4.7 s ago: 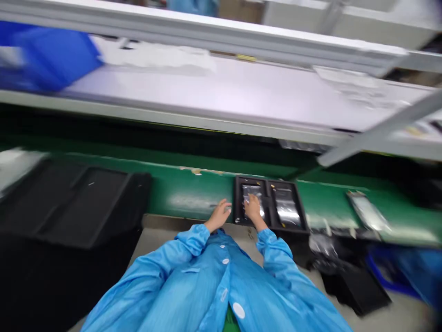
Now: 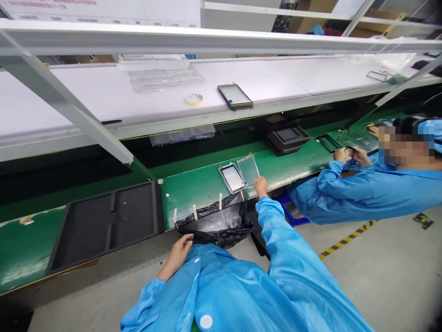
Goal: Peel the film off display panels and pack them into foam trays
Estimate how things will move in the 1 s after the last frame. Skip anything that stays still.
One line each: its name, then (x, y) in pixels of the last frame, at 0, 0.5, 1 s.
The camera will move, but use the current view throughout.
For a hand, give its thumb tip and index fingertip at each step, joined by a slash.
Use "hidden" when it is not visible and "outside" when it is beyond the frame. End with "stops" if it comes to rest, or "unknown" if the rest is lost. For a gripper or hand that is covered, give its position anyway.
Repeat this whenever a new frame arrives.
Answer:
display panel with clear film: (249, 171) (227, 187) (202, 223)
left hand: (192, 242)/(194, 236) (206, 217)/(207, 214) (196, 231)/(202, 222)
right hand: (258, 181)/(258, 179) (236, 200)/(234, 197) (198, 257)/(198, 239)

